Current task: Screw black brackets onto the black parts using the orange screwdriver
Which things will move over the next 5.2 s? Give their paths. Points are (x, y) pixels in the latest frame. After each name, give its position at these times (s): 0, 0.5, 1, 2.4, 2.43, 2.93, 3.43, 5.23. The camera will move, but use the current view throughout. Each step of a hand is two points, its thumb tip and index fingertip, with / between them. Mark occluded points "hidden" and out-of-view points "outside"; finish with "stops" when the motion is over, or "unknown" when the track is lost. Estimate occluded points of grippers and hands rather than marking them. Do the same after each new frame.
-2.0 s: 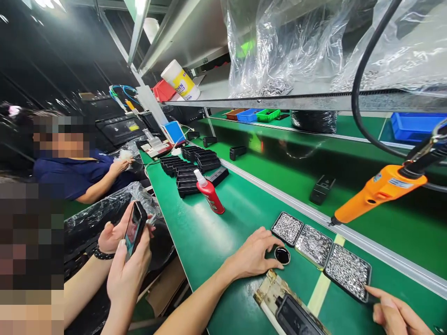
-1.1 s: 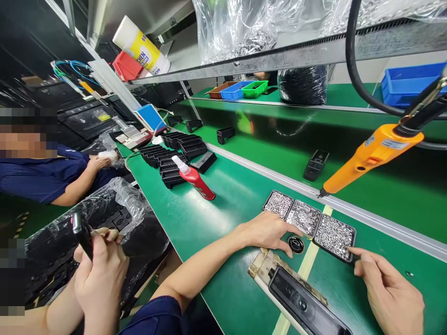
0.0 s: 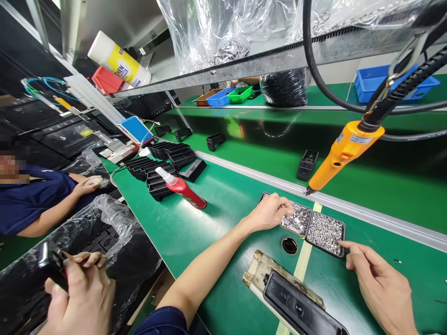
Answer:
left hand: (291, 209)/(290, 215) (316, 309)/(308, 309) unknown
right hand: (351, 249)/(342, 244) (352, 249)/(342, 244) (352, 250)/(342, 246) (348, 249)/(337, 245) (348, 249)/(338, 245) (348, 250)/(338, 245) (367, 242)/(355, 237) unknown

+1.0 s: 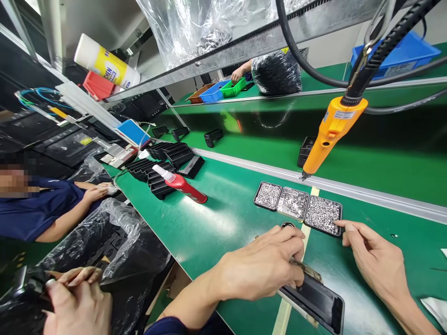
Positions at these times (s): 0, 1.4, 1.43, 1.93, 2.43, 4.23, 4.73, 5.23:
orange electric screwdriver: (331, 132) (331, 132) (331, 132) (331, 132) (331, 132) hidden hidden (288, 203)
right hand: (347, 228)/(340, 226) (344, 227)/(335, 225) (344, 227)/(335, 225) (344, 228)/(335, 226) (360, 218)/(350, 215) unknown

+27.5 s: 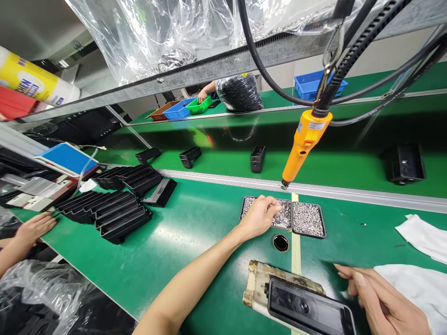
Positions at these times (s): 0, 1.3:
left hand: (279, 206)/(278, 214) (292, 253)/(293, 260)
right hand: (354, 283)/(343, 276) (349, 279)/(348, 290)

